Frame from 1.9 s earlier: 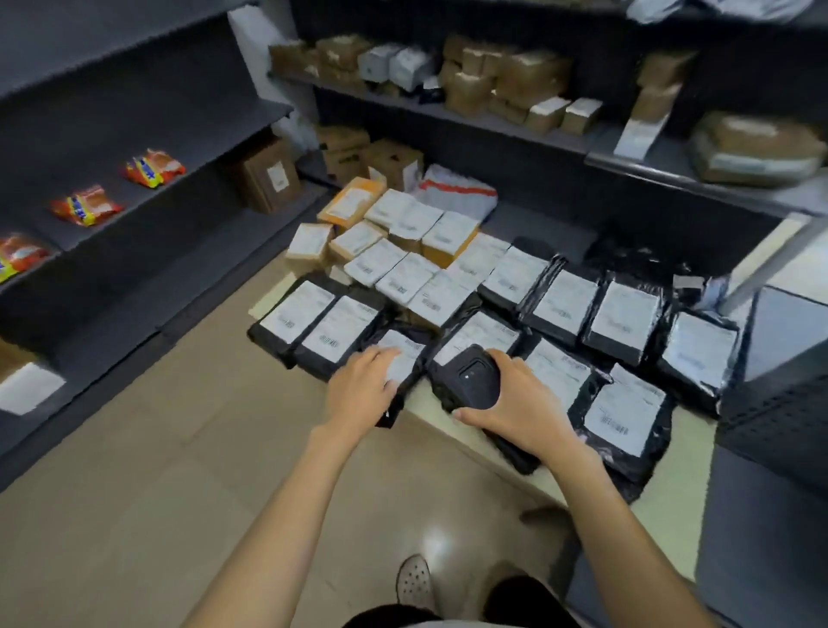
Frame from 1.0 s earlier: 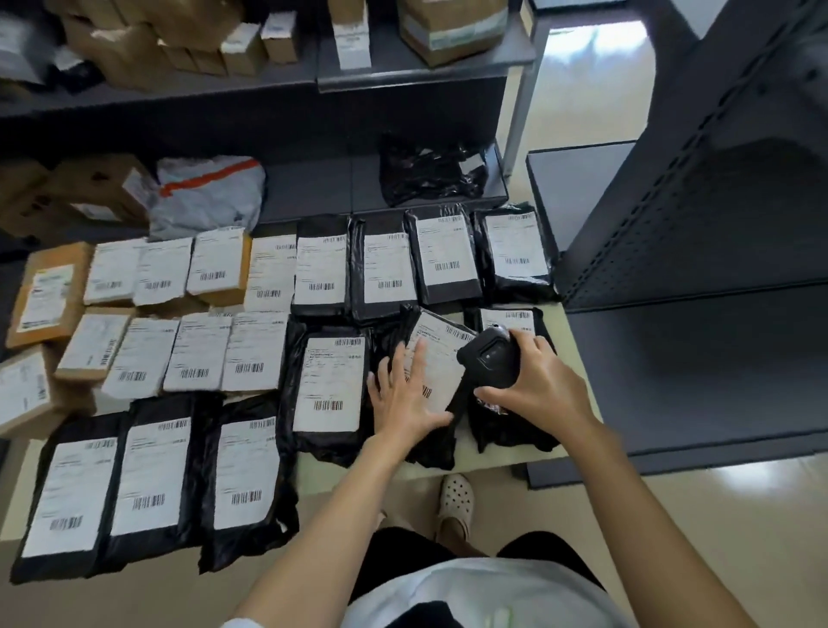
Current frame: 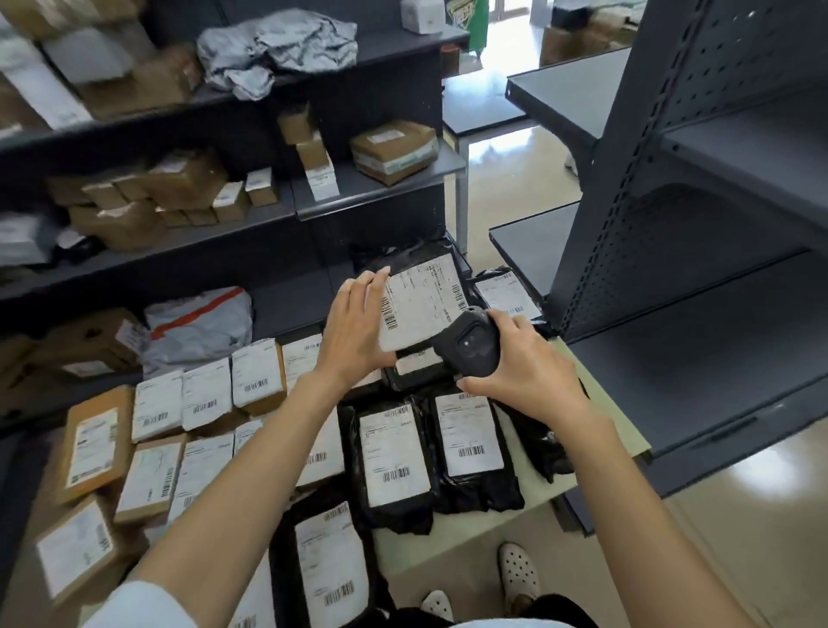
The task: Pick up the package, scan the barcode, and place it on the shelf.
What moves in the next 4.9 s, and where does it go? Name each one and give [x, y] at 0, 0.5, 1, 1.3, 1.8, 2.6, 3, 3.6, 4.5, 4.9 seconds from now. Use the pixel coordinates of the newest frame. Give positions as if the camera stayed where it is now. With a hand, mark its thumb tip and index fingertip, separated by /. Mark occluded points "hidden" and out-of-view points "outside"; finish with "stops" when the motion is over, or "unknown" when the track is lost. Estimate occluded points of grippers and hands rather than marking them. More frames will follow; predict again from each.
black handheld barcode scanner: [481, 357] [393, 353] [424, 351] [484, 356] [705, 479] outside outside outside outside outside
black package with white label: [418, 304] [332, 298] [348, 286] [431, 304] [633, 394] outside outside outside outside outside
left hand: [398, 360]/[380, 271] [321, 348]/[302, 253] [326, 339]/[314, 243] [403, 350]/[404, 257] [583, 427]/[605, 336] outside outside outside outside outside
right hand: [457, 381]/[484, 307] [376, 389]/[395, 294] [410, 387]/[424, 298] [453, 381]/[497, 309] [653, 470]/[716, 439] outside outside outside outside outside

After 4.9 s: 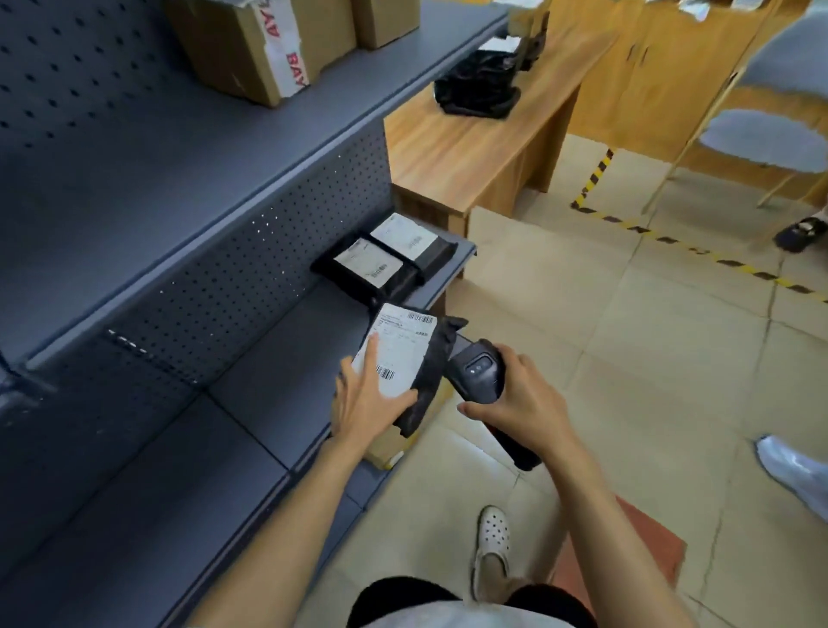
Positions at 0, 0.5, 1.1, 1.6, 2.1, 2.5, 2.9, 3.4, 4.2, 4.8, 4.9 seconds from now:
black handheld barcode scanner: [486, 391] [431, 317] [426, 301] [439, 288] [404, 306] [279, 500] outside hidden hidden hidden hidden
black package with white label: [402, 352] [342, 325] [342, 313] [341, 296] [344, 300] [344, 300] hidden hidden hidden hidden hidden
left hand: [416, 394]/[370, 332] [370, 346]/[322, 322] [378, 335]/[342, 316] [373, 335]/[354, 306] [342, 373]/[317, 351] outside outside unknown
right hand: [459, 404]/[490, 347] [414, 329]/[425, 289] [414, 314]/[416, 279] [430, 303]/[426, 269] [404, 326]/[386, 291] [288, 543]/[235, 490] outside unknown

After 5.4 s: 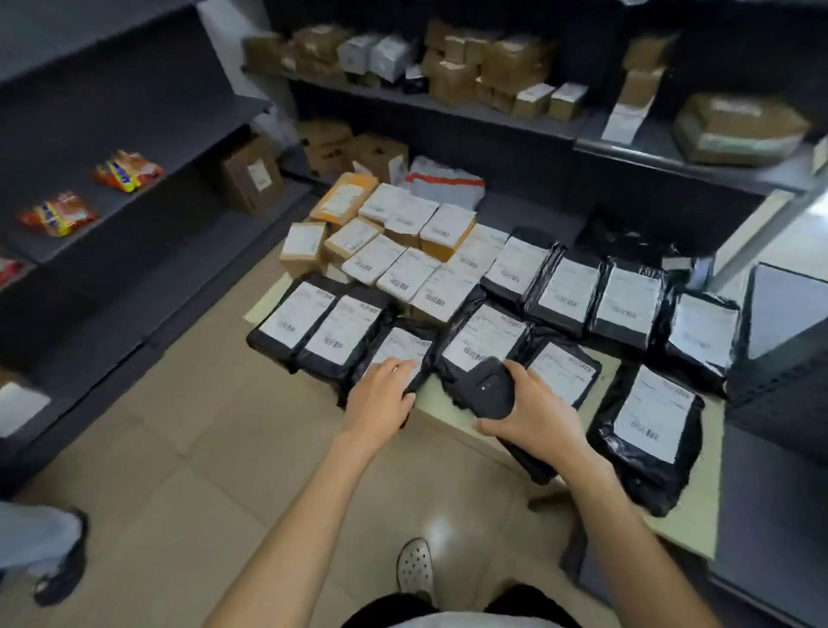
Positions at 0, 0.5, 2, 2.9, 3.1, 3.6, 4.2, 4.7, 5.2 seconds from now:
black handheld barcode scanner: [497, 404] [557, 401] [552, 218] [537, 268] [575, 333] outside hidden hidden hidden
black package with white label: [481, 339] [487, 340] [541, 164] [538, 206] [587, 265] [821, 599] hidden hidden hidden
left hand: [408, 390]/[412, 359] [495, 368]/[467, 324] [498, 200]/[526, 120] [491, 233]/[535, 166] [533, 284]/[595, 223] [691, 544]/outside unknown
right hand: [471, 421]/[502, 360] [531, 401]/[576, 371] [520, 229]/[584, 181] [503, 266]/[574, 243] [536, 322]/[616, 318] outside unknown

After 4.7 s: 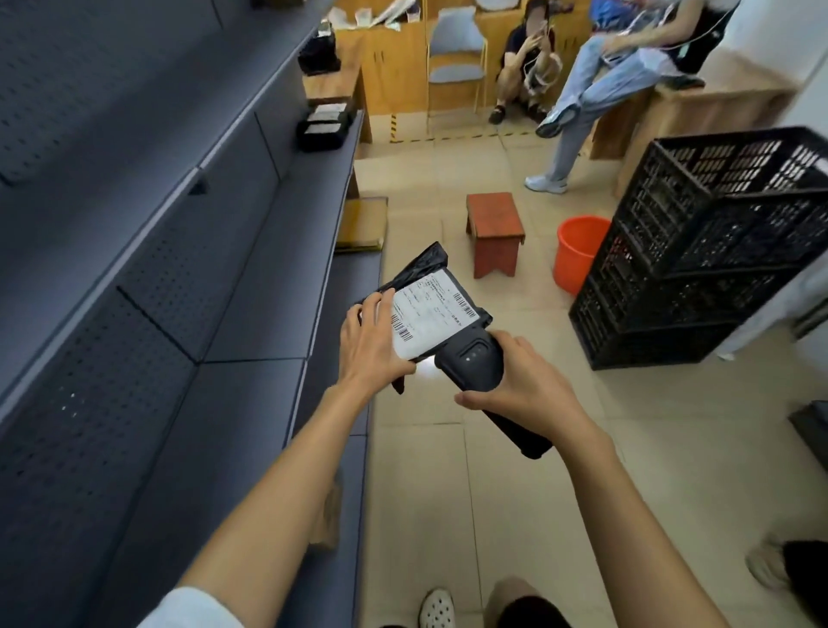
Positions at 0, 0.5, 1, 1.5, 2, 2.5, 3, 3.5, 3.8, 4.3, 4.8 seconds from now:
black handheld barcode scanner: [485, 381] [490, 200] [446, 132] [408, 98] [380, 95] [355, 110] [361, 116] [363, 113] [359, 109] [346, 115] [377, 159]
black package with white label: [426, 315] [435, 178] [405, 120] [377, 90] [354, 82] [329, 103] [328, 112] [324, 113] [328, 101] [333, 89] hidden
left hand: [414, 368]/[389, 291] [433, 219]/[409, 174] [406, 155]/[382, 124] [384, 125]/[357, 106] [364, 123]/[333, 113] [342, 138]/[317, 136] [338, 139]/[323, 149] [341, 149]/[326, 146] [339, 142]/[325, 142] [347, 141]/[334, 144] [406, 193]/[395, 201]
right hand: [456, 398]/[480, 341] [471, 204]/[484, 186] [434, 135]/[440, 122] [399, 100]/[401, 92] [378, 98]/[370, 93] [353, 111]/[345, 108] [360, 117]/[351, 115] [363, 114]/[353, 113] [361, 109]/[350, 110] [356, 113]/[331, 120] [396, 154]/[363, 169]

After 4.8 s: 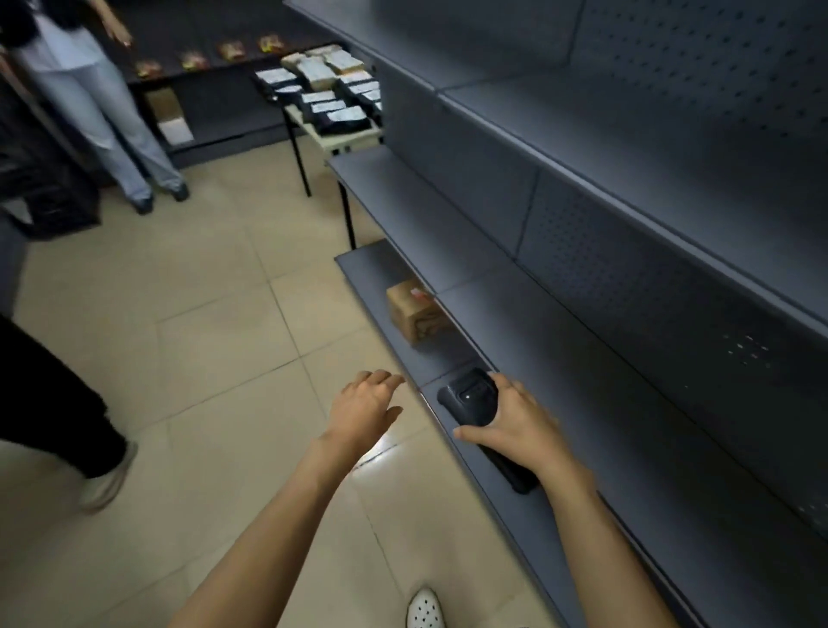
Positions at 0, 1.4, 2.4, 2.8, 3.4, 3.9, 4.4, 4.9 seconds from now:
black handheld barcode scanner: [483, 416] [227, 118] [262, 61] [263, 55] [270, 61] [268, 37] [284, 20] [299, 21]
black package with white label: [274, 78] [274, 78] [274, 78] [274, 78] [273, 78] [273, 43] [309, 25] [325, 27]
left hand: [401, 405]/[403, 372] [182, 130]/[188, 123] [238, 68]/[243, 61] [248, 72]/[253, 64] [257, 83]/[257, 74] [257, 52]/[254, 31] [284, 30]/[290, 3] [299, 29]/[308, 3]
right hand: [450, 435]/[482, 378] [212, 121]/[230, 112] [250, 61]/[269, 55] [252, 54]/[272, 51] [260, 61]/[280, 59] [258, 37]/[276, 32] [274, 20]/[295, 14] [290, 22]/[309, 19]

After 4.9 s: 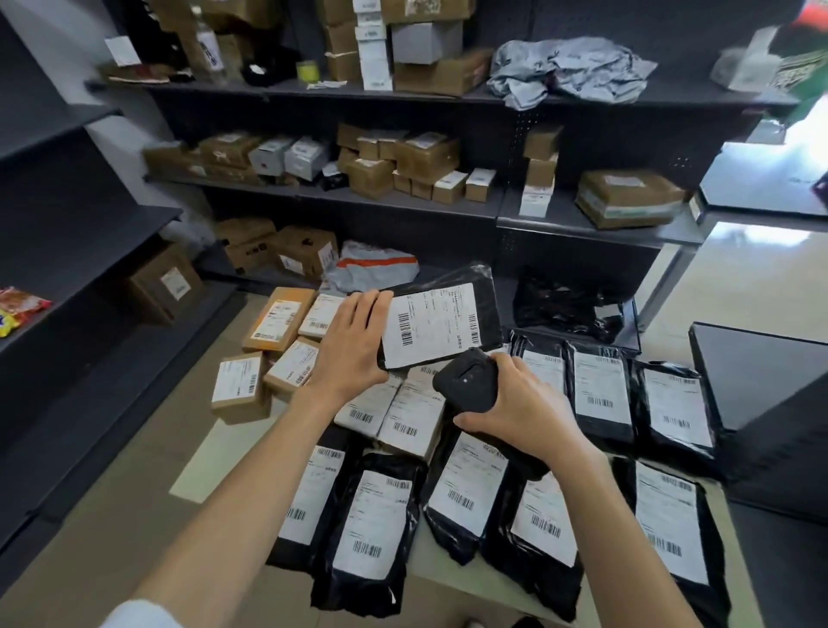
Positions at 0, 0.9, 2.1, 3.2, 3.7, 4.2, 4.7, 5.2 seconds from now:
black handheld barcode scanner: [479, 394] [515, 503] hidden hidden hidden hidden hidden hidden
black package with white label: [433, 322] [503, 404] hidden hidden hidden hidden hidden outside
left hand: [384, 374]/[385, 299] [436, 435]/[463, 356] unknown
right hand: [453, 416]/[485, 364] [476, 505]/[545, 462] unknown

